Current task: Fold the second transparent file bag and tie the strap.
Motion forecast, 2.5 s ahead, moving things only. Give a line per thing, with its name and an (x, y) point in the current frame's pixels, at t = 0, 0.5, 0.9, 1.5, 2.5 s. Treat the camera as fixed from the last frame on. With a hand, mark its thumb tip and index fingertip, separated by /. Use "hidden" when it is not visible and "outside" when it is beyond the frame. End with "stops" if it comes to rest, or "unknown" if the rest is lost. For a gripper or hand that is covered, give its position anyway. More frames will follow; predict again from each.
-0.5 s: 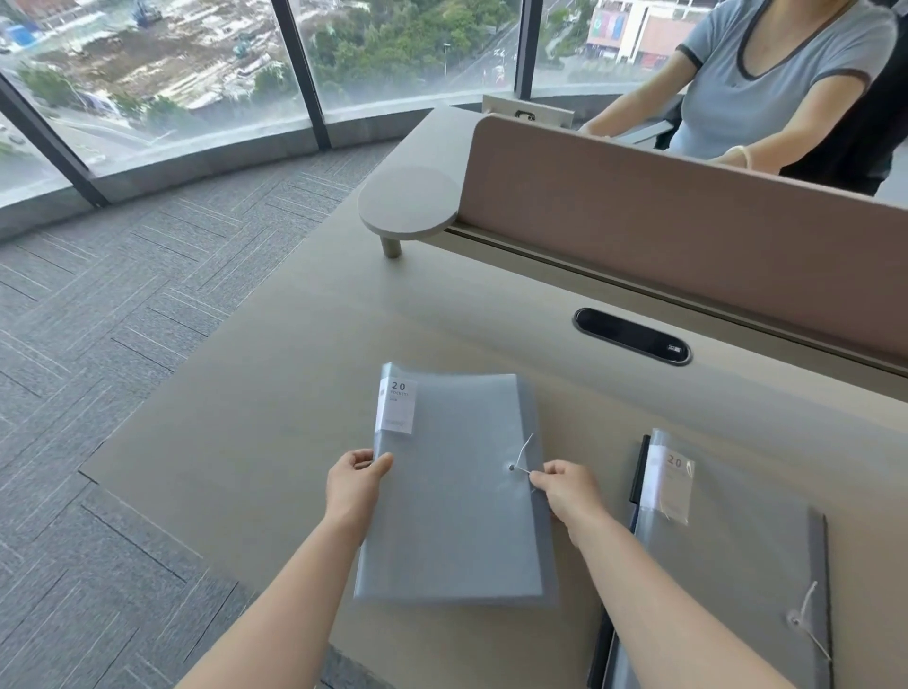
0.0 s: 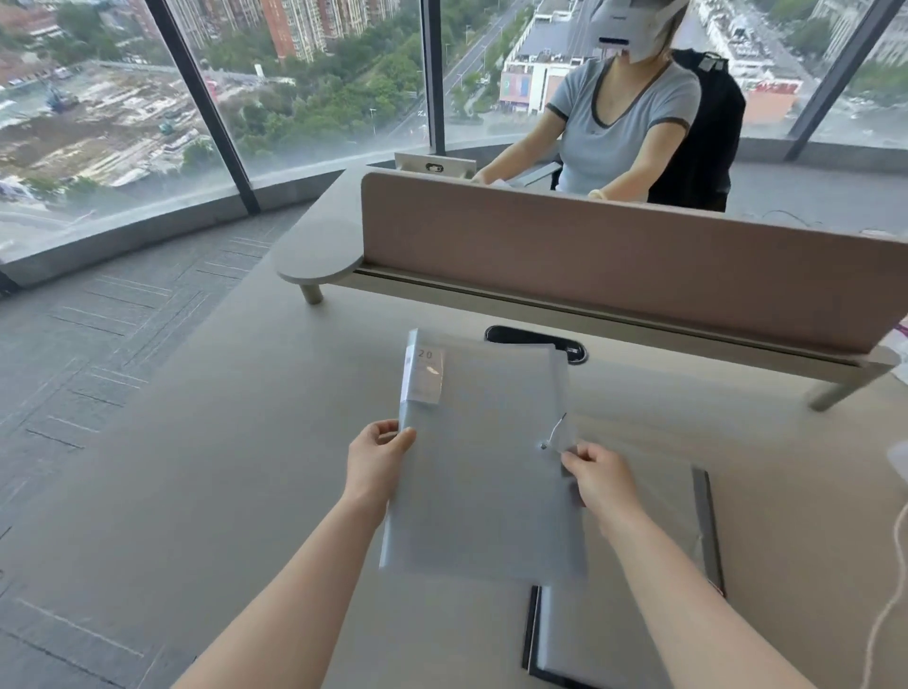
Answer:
transparent file bag with string tie: (484, 457) (611, 507) (643, 562) (633, 563) (524, 491)
left hand: (412, 433)/(407, 431) (539, 471)/(530, 463) (576, 526)/(558, 513) (577, 538)/(537, 521) (475, 476)/(473, 480)
right hand: (565, 462)/(566, 468) (693, 528)/(680, 528) (710, 583)/(699, 573) (708, 589)/(713, 594) (617, 535)/(608, 505)

